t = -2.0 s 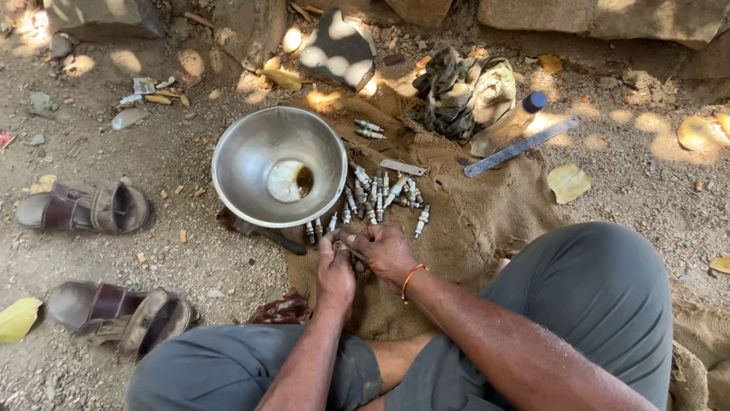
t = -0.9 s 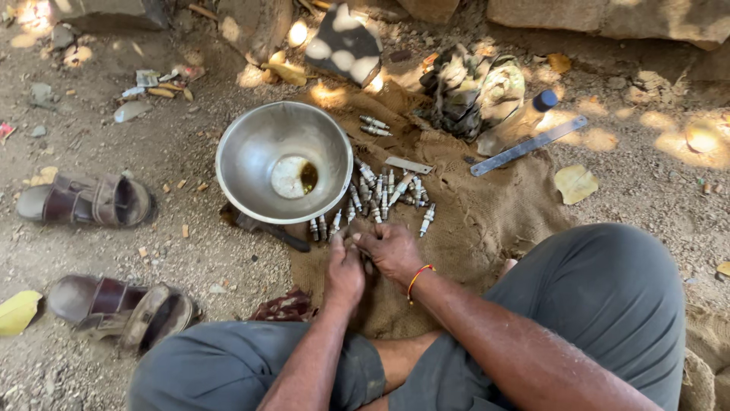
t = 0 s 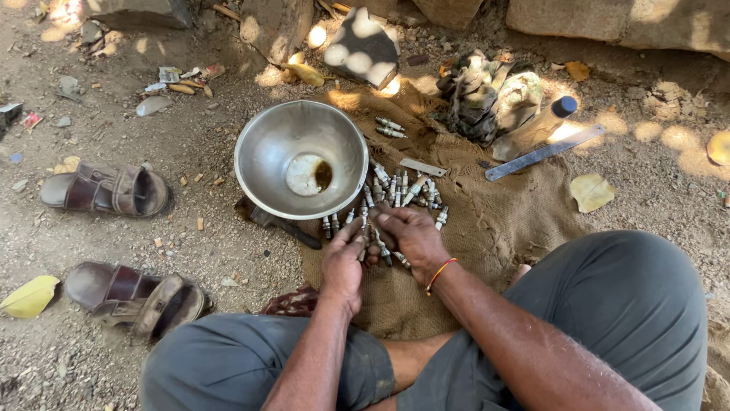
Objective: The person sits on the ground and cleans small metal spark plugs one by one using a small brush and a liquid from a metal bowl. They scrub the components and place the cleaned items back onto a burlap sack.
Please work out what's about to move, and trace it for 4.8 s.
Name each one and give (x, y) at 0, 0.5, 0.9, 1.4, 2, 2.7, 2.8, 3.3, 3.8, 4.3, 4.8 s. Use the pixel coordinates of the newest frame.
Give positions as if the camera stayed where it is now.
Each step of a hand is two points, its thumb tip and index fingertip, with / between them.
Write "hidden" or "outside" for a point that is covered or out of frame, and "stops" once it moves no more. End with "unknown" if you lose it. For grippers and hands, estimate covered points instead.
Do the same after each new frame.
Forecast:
dirty metal spark plug: (364, 235) (364, 237) (364, 238) (364, 240) (370, 227) (368, 230) (369, 229) (363, 217) (369, 222) (363, 221) (360, 213)
short flat metal blade: (423, 167) (423, 167) (423, 167) (423, 167) (423, 167) (423, 167) (423, 167) (423, 167) (413, 171) (388, 141) (379, 202)
left hand: (361, 240)/(363, 222) (372, 245)/(361, 215) (371, 240)/(364, 219) (365, 239)/(366, 233) (368, 233)/(371, 219) (374, 241)/(370, 223) (377, 241)/(372, 222) (368, 224)/(369, 207) (376, 228)/(375, 212) (377, 222)/(376, 208) (369, 214)/(372, 201)
right hand: (379, 216)/(373, 210) (377, 234)/(389, 242) (398, 215)/(393, 209) (389, 221)/(387, 209) (387, 212)/(380, 204) (400, 264)/(397, 256) (402, 262)/(396, 254) (416, 183)/(416, 181) (414, 171)/(418, 166) (386, 144)/(391, 139) (381, 200)/(380, 199)

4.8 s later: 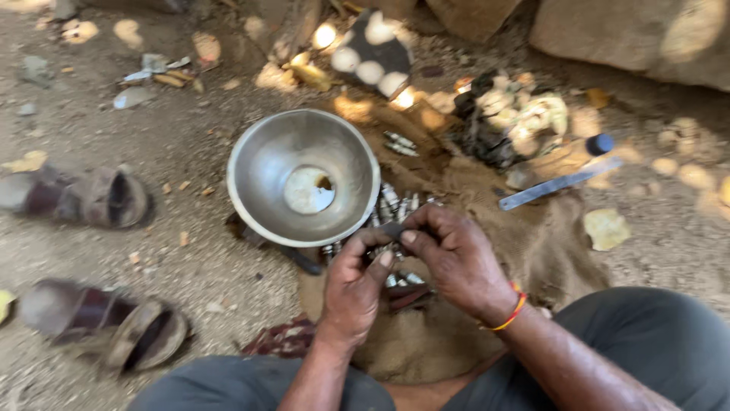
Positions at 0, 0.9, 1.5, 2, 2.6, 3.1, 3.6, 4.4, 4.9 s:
dirty metal spark plug: (382, 250) (385, 253) (387, 250) (375, 249) (380, 251) (382, 257) (388, 267) (381, 266) (381, 273)
short flat metal blade: (397, 231) (399, 240) (403, 235) (411, 232) (408, 241) (407, 248) (405, 263) (405, 261) (407, 250)
left hand: (393, 253)/(396, 236) (396, 255)/(400, 244) (389, 255)/(394, 239) (389, 252)/(388, 237) (396, 254)/(392, 238) (395, 260)/(400, 249) (394, 271)/(404, 263) (395, 274)/(395, 262) (396, 284)/(400, 272)
right hand: (407, 236)/(404, 234) (411, 241)/(406, 235) (414, 237)/(406, 234) (417, 239)/(422, 226) (414, 245)/(420, 238) (410, 255)/(419, 247) (414, 268)/(416, 258) (414, 266)/(416, 255) (416, 275)/(417, 266)

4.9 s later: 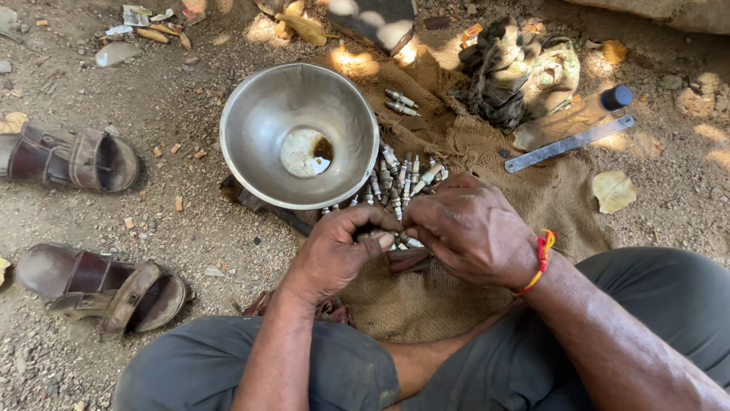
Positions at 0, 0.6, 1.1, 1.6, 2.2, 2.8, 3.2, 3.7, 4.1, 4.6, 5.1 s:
dirty metal spark plug: (378, 234) (378, 217) (374, 215) (373, 215) (382, 231) (389, 240) (375, 209) (382, 203) (381, 198) (371, 200) (381, 200)
short flat metal blade: (404, 210) (406, 197) (400, 205) (401, 206) (403, 225) (400, 214) (398, 208) (396, 201) (398, 193) (412, 226) (417, 224)
left hand: (393, 244)/(397, 233) (386, 225)/(388, 209) (385, 224)/(379, 204) (390, 224)/(384, 206) (390, 237)/(395, 222) (386, 244)/(395, 231) (373, 214)/(379, 207) (384, 204)/(390, 204) (389, 199)/(389, 197) (380, 201)/(378, 192) (382, 202)/(375, 200)
right hand: (413, 234)/(415, 225) (417, 201)/(424, 192) (408, 211)/(418, 200) (410, 210)/(418, 205) (411, 229)/(414, 218) (412, 240)/(418, 231) (399, 211)/(402, 202) (402, 205)/(405, 208) (402, 198)/(411, 195) (395, 201)/(393, 212) (400, 197)/(407, 191)

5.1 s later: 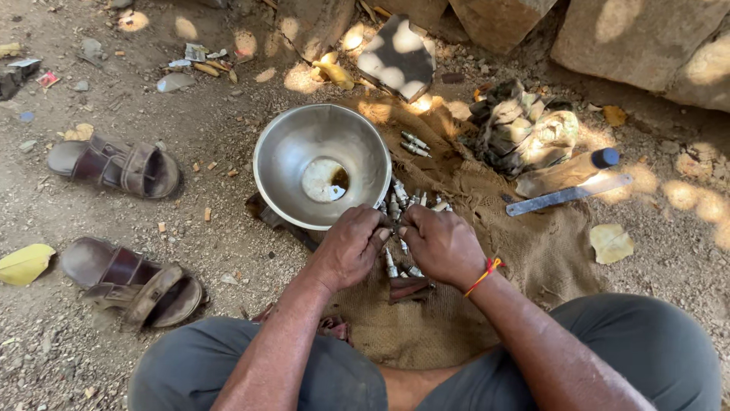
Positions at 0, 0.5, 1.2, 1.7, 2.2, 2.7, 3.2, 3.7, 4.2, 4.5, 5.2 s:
dirty metal spark plug: (387, 231) (387, 234) (379, 213) (373, 218) (378, 226) (374, 250) (368, 250) (368, 242) (371, 245) (371, 246) (373, 252)
short flat metal blade: (418, 256) (423, 255) (398, 211) (399, 215) (399, 220) (396, 222) (394, 225) (398, 228) (396, 226) hidden hidden
left hand: (388, 233)/(382, 231) (391, 237)/(388, 234) (384, 215)/(386, 213) (388, 222)/(387, 215) (390, 229)/(390, 222) (378, 243)/(381, 252) (372, 230)/(374, 242) (365, 232)/(374, 228) (369, 232)/(381, 234) stops
right hand: (404, 229)/(411, 225) (407, 234)/(405, 245) (407, 217)/(411, 212) (410, 219)/(412, 213) (406, 224)/(409, 222) (402, 252)/(395, 243) (406, 231)/(401, 234) (408, 234)/(409, 222) (404, 234)/(407, 222) (405, 228)/(410, 224) (394, 237)/(395, 228)

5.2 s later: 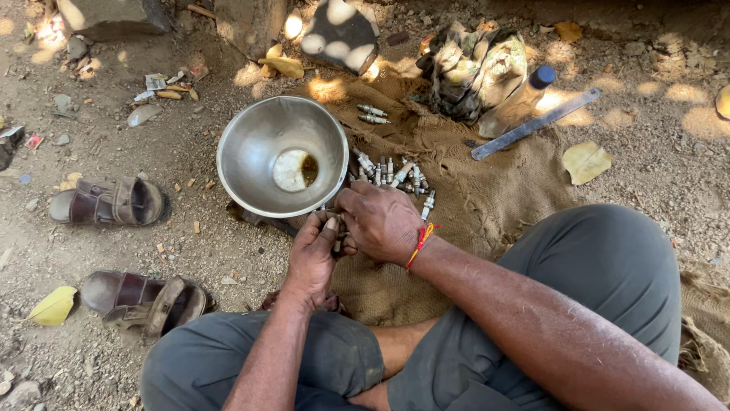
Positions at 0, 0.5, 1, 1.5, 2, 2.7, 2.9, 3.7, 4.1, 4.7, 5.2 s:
left hand: (334, 218)/(344, 216) (336, 220)/(342, 217) (343, 222)/(345, 221) (339, 226)/(345, 223) (336, 223)/(340, 221) (326, 221)/(335, 216) (332, 225)/(336, 215) (327, 223)/(333, 217) (328, 223)/(335, 219) (323, 229)/(333, 215) (327, 229)/(333, 214)
right hand: (346, 216)/(345, 206) (356, 205)/(354, 200) (354, 214)/(353, 205) (362, 203)/(363, 197) (349, 216)/(348, 209) (362, 205)/(355, 196) (361, 206)/(352, 195) (350, 215)/(346, 207) (347, 220)/(344, 210) (352, 214)/(347, 204) (351, 217)/(352, 207)

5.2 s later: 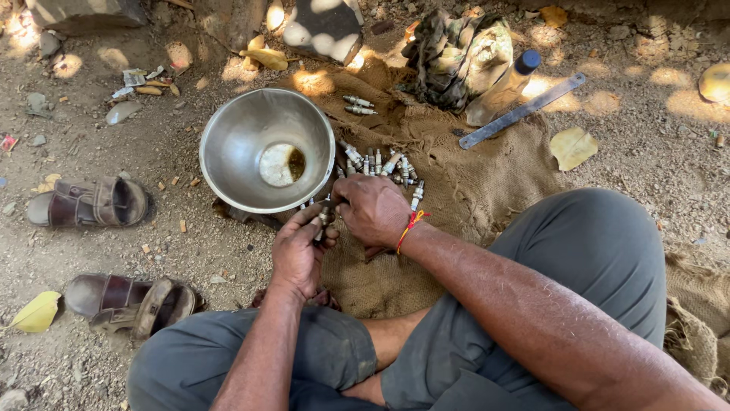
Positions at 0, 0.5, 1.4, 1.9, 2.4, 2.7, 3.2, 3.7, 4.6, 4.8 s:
dirty metal spark plug: (323, 220) (326, 219) (324, 218) (318, 210) (312, 205) (321, 208) (310, 210) (310, 212) (327, 219) (323, 218)
left hand: (318, 221)/(323, 206) (320, 220)/(325, 208) (333, 221)/(324, 209) (320, 210)/(319, 207) (307, 204)/(312, 199) (317, 208)/(322, 200) (306, 209)/(320, 207) (307, 210)/(320, 207) (331, 218)/(342, 223) (329, 213)/(338, 226)
right hand: (340, 209)/(341, 198) (344, 209)/(342, 198) (338, 212)/(339, 198) (351, 205)/(351, 199) (352, 221)/(351, 212) (341, 208)/(340, 197) (346, 206)/(348, 199) (355, 208)/(354, 202) (340, 208)/(340, 198) (339, 217)/(340, 207)

